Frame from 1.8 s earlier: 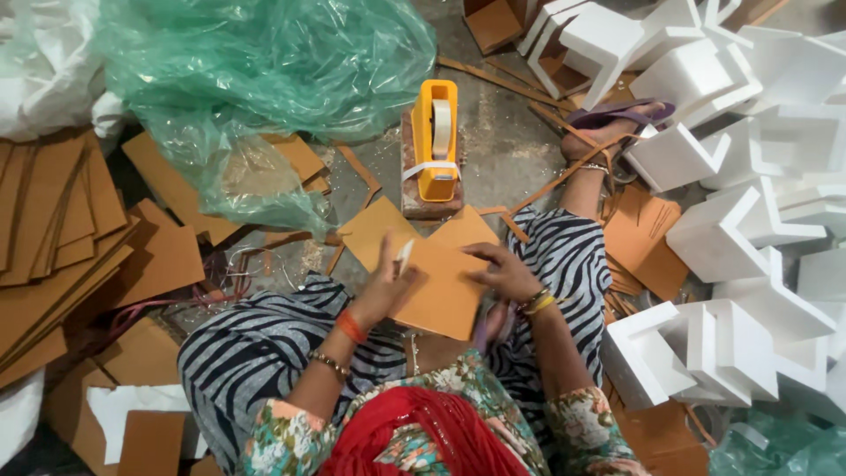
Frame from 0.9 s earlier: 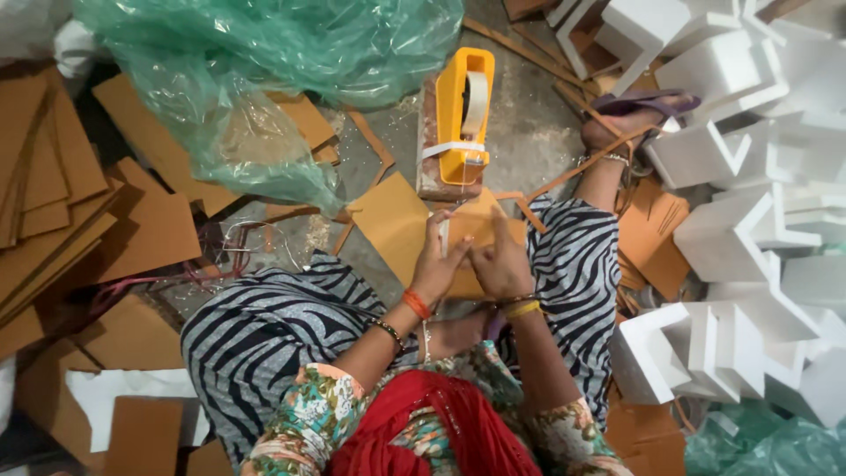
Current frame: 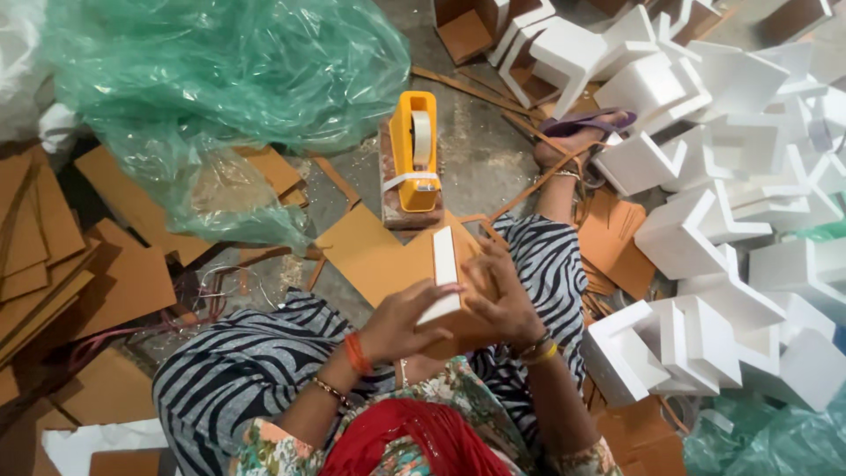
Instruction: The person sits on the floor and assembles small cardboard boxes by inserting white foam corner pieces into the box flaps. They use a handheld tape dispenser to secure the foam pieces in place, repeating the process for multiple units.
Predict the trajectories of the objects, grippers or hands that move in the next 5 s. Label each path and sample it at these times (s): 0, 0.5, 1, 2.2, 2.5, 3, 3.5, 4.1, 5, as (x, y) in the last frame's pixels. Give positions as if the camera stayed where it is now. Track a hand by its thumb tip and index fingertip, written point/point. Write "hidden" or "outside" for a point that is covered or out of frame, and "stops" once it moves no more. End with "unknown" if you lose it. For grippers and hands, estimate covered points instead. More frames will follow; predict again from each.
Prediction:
cardboard-covered foam corner: (452, 288) (619, 274) hidden hidden hidden hidden hidden hidden hidden
tan L-shaped cardboard sheet: (381, 262) (381, 262) (381, 262) (411, 249) (456, 249) (464, 251) (449, 259) (424, 252) (447, 250)
white foam corner piece: (624, 352) (624, 352) (624, 352) (420, 286) (418, 294) (413, 295) (407, 296) (401, 305) (423, 270)
orange L-shaped cardboard sheet: (615, 241) (615, 241) (615, 241) (615, 241) (615, 241) (637, 239) (630, 240) (409, 304) (420, 305)
left hand: (454, 336)/(462, 285) (447, 321)/(462, 295) (381, 255)/(378, 253) (378, 227)/(372, 218) (401, 288)/(404, 250) (392, 286)/(399, 246) (390, 285)/(397, 251) (396, 268)/(401, 244) (398, 272)/(402, 241)
right hand: (468, 293)/(473, 255) (580, 240)/(574, 231) (637, 294)/(616, 283) (449, 284)/(465, 259) (457, 282)/(464, 255) (597, 280)/(615, 232) (613, 227)/(646, 183) (447, 352)/(412, 301) (411, 341)/(405, 320)

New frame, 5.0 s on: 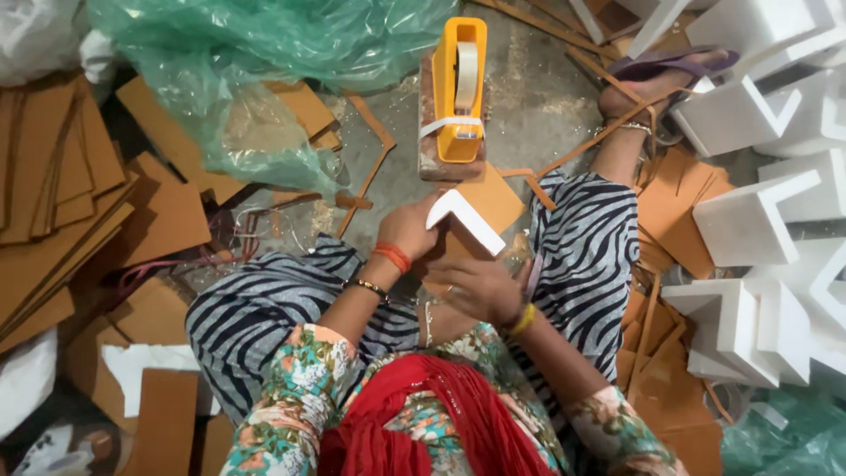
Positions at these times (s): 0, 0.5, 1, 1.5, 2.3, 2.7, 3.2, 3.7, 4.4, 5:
white foam corner piece: (463, 222) (451, 240) (444, 217) (439, 189) (439, 188) (452, 216) (439, 208) (434, 220) (431, 173) (439, 199)
orange L-shaped cardboard sheet: (456, 251) (449, 268) (437, 243) (431, 220) (435, 214) (446, 235) (443, 227) (440, 246) (428, 202) (433, 228)
left hand: (437, 224)/(443, 192) (432, 240)/(436, 205) (420, 232)/(408, 189) (435, 198)/(432, 169) (420, 205)/(432, 173) (428, 225)/(450, 199) (398, 220)/(408, 185) (403, 233)/(416, 199) (360, 217)/(366, 202) (439, 209)/(439, 183)
right hand: (445, 292)/(440, 270) (558, 209)/(540, 214) (475, 208)/(473, 213) (481, 114)/(484, 128) (463, 172)/(463, 162) (477, 200)/(473, 201) (495, 202)/(489, 181) (451, 238)/(461, 208) (477, 214)/(489, 192) (496, 135)/(493, 124)

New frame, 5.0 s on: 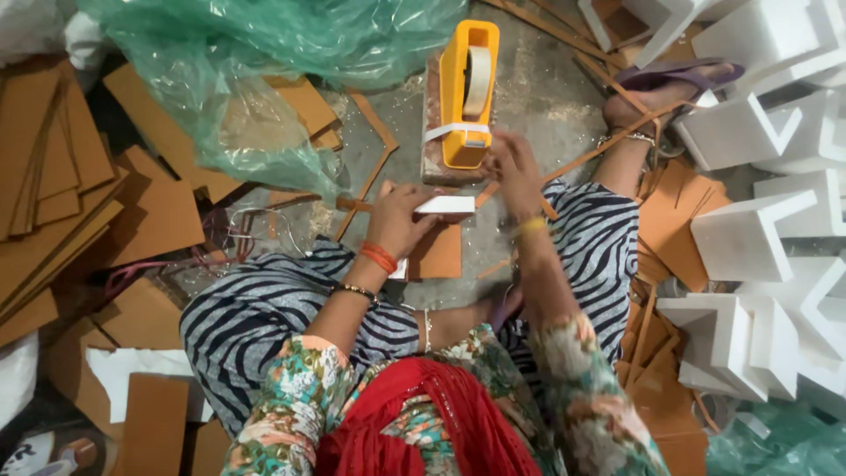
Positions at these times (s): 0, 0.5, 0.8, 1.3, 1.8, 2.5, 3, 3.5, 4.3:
tan L-shaped cardboard sheet: hidden hidden hidden hidden (412, 181) hidden hidden hidden (445, 238)
white foam corner piece: (439, 209) (445, 208) (446, 209) (456, 219) (431, 195) (439, 209) (436, 205) (442, 213) (418, 243)
left hand: (437, 218)/(439, 192) (441, 213)/(447, 190) (442, 213)/(450, 190) (443, 225)/(459, 204) (401, 219)/(395, 197) (431, 208)/(433, 194) (438, 217)/(439, 189) (437, 221)/(443, 198) (421, 232)/(414, 184)
right hand: (498, 147)/(496, 135) (465, 225)/(476, 242) (449, 212)/(468, 183) (470, 193)/(466, 195) (464, 230)/(471, 199) (466, 122)/(476, 142) (448, 224)/(462, 211) (458, 182)/(459, 181) (470, 237)/(468, 215)

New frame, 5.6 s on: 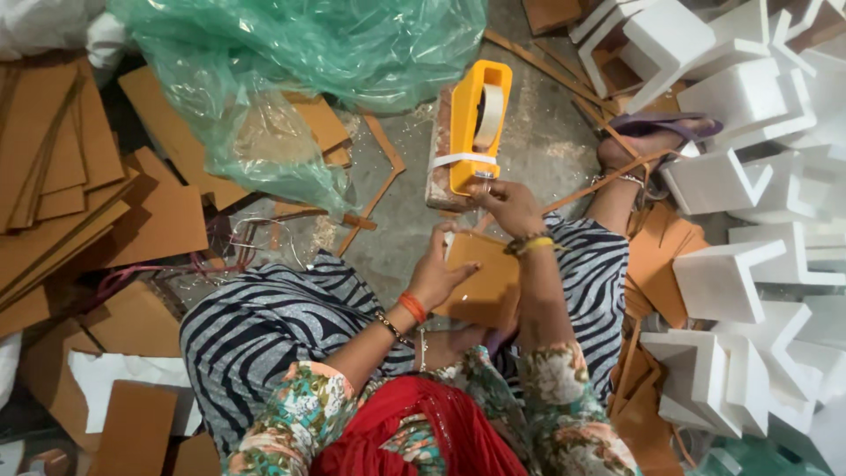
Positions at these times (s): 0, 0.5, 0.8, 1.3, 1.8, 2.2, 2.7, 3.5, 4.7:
tan L-shaped cardboard sheet: (481, 278) (502, 297) (520, 339) (494, 362) (482, 352) (550, 407) hidden hidden hidden
white foam corner piece: (452, 251) (478, 274) (497, 316) (468, 314) (459, 311) (525, 370) hidden hidden hidden
tan L-shaped cardboard sheet: (307, 130) (307, 130) (307, 130) (307, 130) (307, 130) (307, 130) (307, 130) (313, 103) (504, 301)
large green plastic bag: (297, 66) (297, 66) (297, 66) (297, 66) (297, 66) (297, 66) (297, 66) (350, 47) (311, 133)
left hand: (477, 265)/(452, 227) (485, 336)/(495, 281) (495, 391)/(512, 353) (483, 334)/(484, 309) (485, 342)/(470, 308) (520, 441)/(538, 353) (382, 168)/(384, 155) (262, 118)/(258, 94) (418, 312)/(423, 268)
right hand: (473, 191)/(473, 189) (498, 293)/(506, 259) (527, 272)/(574, 239) (473, 366)/(517, 319) (469, 373)/(497, 324) (541, 363)/(532, 317) (613, 263)/(620, 237) (541, 318)/(533, 310) (517, 327)/(525, 304)

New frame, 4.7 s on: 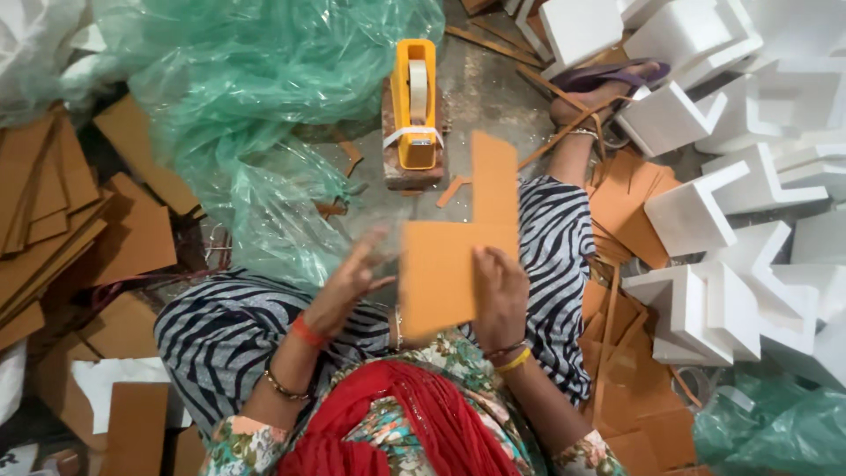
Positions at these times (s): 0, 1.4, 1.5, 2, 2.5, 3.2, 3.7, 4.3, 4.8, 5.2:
tan L-shaped cardboard sheet: (463, 251) (425, 244) (417, 240) (394, 207) (441, 197) (441, 211) (437, 200) (433, 186) (450, 206) (454, 202)
white foam corner piece: (730, 311) (786, 254) (564, 252) (410, 247) (403, 239) (409, 244) (401, 243) (392, 259) (422, 219) (423, 217)
orange L-shaped cardboard sheet: (629, 205) (629, 205) (629, 205) (629, 205) (629, 205) (629, 214) (414, 204) (396, 223) (398, 253) (397, 247)
left hand: (370, 266)/(378, 228) (350, 213)/(351, 198) (346, 207)/(343, 189) (341, 197)/(334, 179) (403, 228)/(383, 202) (393, 229)/(397, 200) (406, 223)/(401, 197) (406, 206)/(406, 189) (411, 214)/(410, 191) (406, 226)/(411, 199)
right hand: (483, 278)/(483, 252) (767, 325)/(779, 312) (628, 303)/(643, 284) (455, 259)/(463, 230) (437, 250)/(439, 230) (601, 255)/(613, 210) (407, 223)/(434, 174) (434, 271)/(406, 237) (409, 301)/(406, 249) (400, 276)/(393, 257)

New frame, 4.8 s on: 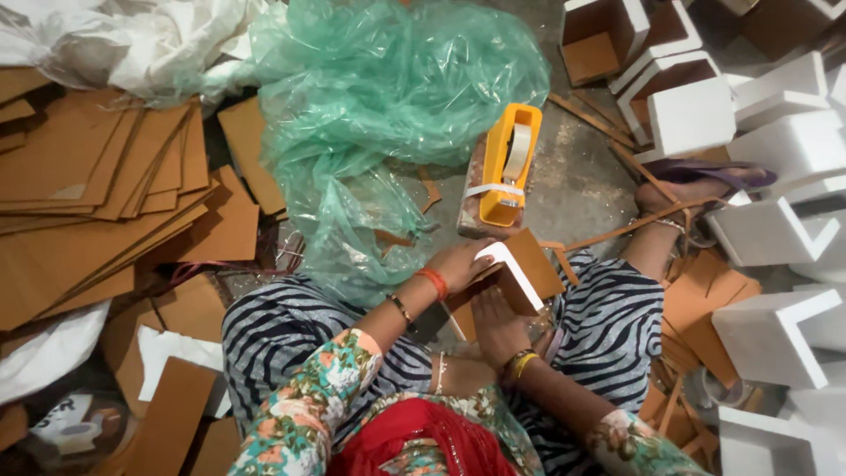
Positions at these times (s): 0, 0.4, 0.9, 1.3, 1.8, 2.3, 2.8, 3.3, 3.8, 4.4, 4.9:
tan L-shaped cardboard sheet: (531, 262) (537, 259) (538, 262) (528, 265) (526, 260) (508, 261) (488, 263) hidden hidden hidden hidden
white foam corner piece: (508, 270) (510, 268) (509, 269) (509, 268) (508, 267) (509, 269) (478, 284) (470, 238) (477, 238) (482, 244) (487, 260)
orange L-shaped cardboard sheet: (482, 297) (490, 294) (490, 305) (488, 304) (488, 304) (490, 307) (481, 315) (466, 278) (460, 266) (462, 276) (470, 293)
left hand: (496, 262)/(497, 239) (488, 272)/(497, 248) (490, 272)/(496, 246) (489, 269)/(496, 244) (489, 271)/(496, 243) (488, 270)/(497, 244) (460, 288)/(469, 248) (469, 253)/(444, 209) (475, 237)/(471, 223) (467, 249)/(472, 224) (463, 261)/(482, 245)
right hand: (471, 345)/(479, 293) (478, 320)/(473, 299) (568, 254)/(565, 264) (538, 270)/(527, 277) (532, 266)/(529, 262) (532, 270)/(520, 266) (501, 273)/(493, 258) (484, 231)/(490, 238) (529, 175)/(531, 183) (485, 260)/(505, 262) (509, 237)/(507, 237)

